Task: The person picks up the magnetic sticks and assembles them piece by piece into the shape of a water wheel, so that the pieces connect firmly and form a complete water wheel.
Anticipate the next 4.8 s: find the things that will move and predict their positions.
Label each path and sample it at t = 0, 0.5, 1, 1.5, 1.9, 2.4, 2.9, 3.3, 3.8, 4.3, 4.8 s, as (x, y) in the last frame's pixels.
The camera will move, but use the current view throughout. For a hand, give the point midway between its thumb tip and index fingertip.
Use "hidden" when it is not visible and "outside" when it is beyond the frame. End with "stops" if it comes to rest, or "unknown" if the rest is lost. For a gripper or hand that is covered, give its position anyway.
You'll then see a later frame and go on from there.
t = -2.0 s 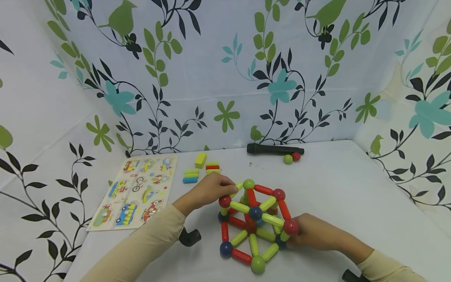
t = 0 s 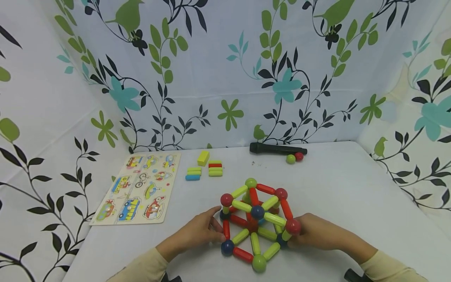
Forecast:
yellow-green magnetic stick: (239, 191) (239, 191) (239, 191) (239, 191) (239, 191) (240, 192) (258, 186) (276, 206) (282, 216) stops
left hand: (221, 222) (221, 223) (221, 225) (222, 226) (230, 244) (252, 272) (227, 247) (216, 223) (215, 219) (222, 238) (221, 235)
right hand: (282, 240) (282, 240) (282, 239) (282, 230) (277, 194) (275, 200) (285, 222) (272, 257) (269, 232) (268, 199) (271, 199)

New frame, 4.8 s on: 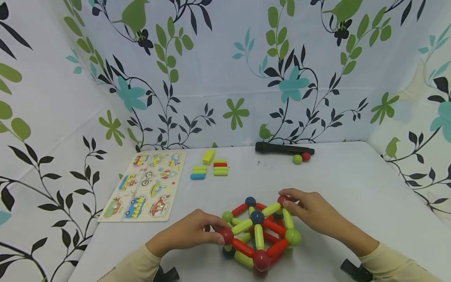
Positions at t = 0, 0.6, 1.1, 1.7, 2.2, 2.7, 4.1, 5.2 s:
light blue magnetic stick: (198, 177) (199, 177) (197, 184) (220, 201) (227, 211) stops
yellow-green magnetic stick: (199, 172) (199, 172) (199, 172) (199, 172) (199, 172) (201, 173) (248, 211) (241, 210)
left hand: (225, 235) (197, 178) (192, 184) (216, 202) (224, 212) (198, 176) (241, 213) (224, 244)
right hand: (276, 200) (282, 198) (283, 200) (282, 200) (283, 201) (285, 201) (281, 202) (292, 159)

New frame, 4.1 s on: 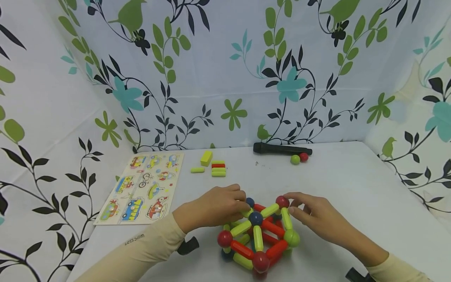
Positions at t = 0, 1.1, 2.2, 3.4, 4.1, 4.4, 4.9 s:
green magnetic ball: (295, 159) (294, 160) (224, 192) (224, 206) stops
left hand: (240, 214) (223, 246) (225, 241) (225, 241) (220, 223) (200, 180) (192, 173)
right hand: (280, 203) (290, 160) (221, 193) (217, 207) (248, 198) (269, 202) (276, 205)

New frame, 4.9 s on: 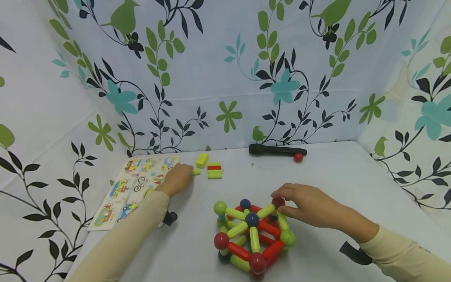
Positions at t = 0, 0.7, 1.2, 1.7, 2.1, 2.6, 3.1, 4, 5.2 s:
magnetic stick-and-ball wheel structure: (254, 235) (254, 235) (254, 235) (254, 235) (254, 235) (254, 235) (253, 234) (238, 237) (238, 235)
yellow-green magnetic stick: (195, 172) (194, 182) (210, 213) (218, 220) (220, 221) (208, 218) stops
left hand: (188, 176) (190, 187) (207, 215) (216, 222) (218, 224) (215, 220) (227, 244) (203, 239) (203, 239)
right hand: (272, 206) (272, 208) (272, 208) (272, 208) (272, 208) (272, 207) (268, 200) (229, 174) (222, 182)

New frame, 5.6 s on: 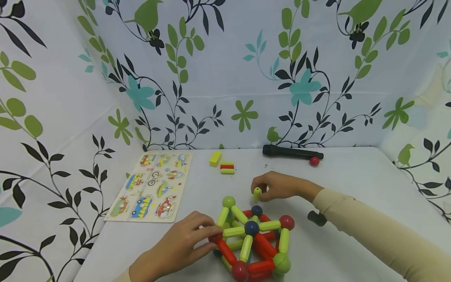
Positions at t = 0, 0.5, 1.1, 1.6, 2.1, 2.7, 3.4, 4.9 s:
yellow-green magnetic stick: (256, 194) (258, 204) stops
yellow-green magnetic stick: (227, 171) (227, 171) (227, 171) (231, 172) (237, 177) (254, 189) (254, 215) (255, 212)
right hand: (251, 196) (253, 205) (228, 176) (227, 175) (237, 177) (250, 191) (252, 215) (302, 171)

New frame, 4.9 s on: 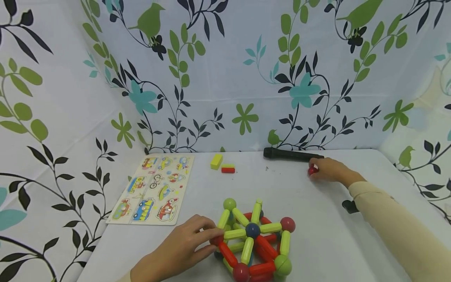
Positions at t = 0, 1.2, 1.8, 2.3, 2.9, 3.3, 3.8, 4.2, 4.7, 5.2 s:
red magnetic ball: (313, 172) (258, 199) stops
red magnetic stick: (228, 170) (228, 170) (228, 170) (227, 170) (228, 171) (234, 173) (270, 191) (276, 207) (274, 211) (274, 213)
right hand: (303, 173) (253, 185) (227, 172) (226, 175) (227, 175) (232, 177) (263, 192) (269, 208) (264, 204) (258, 202)

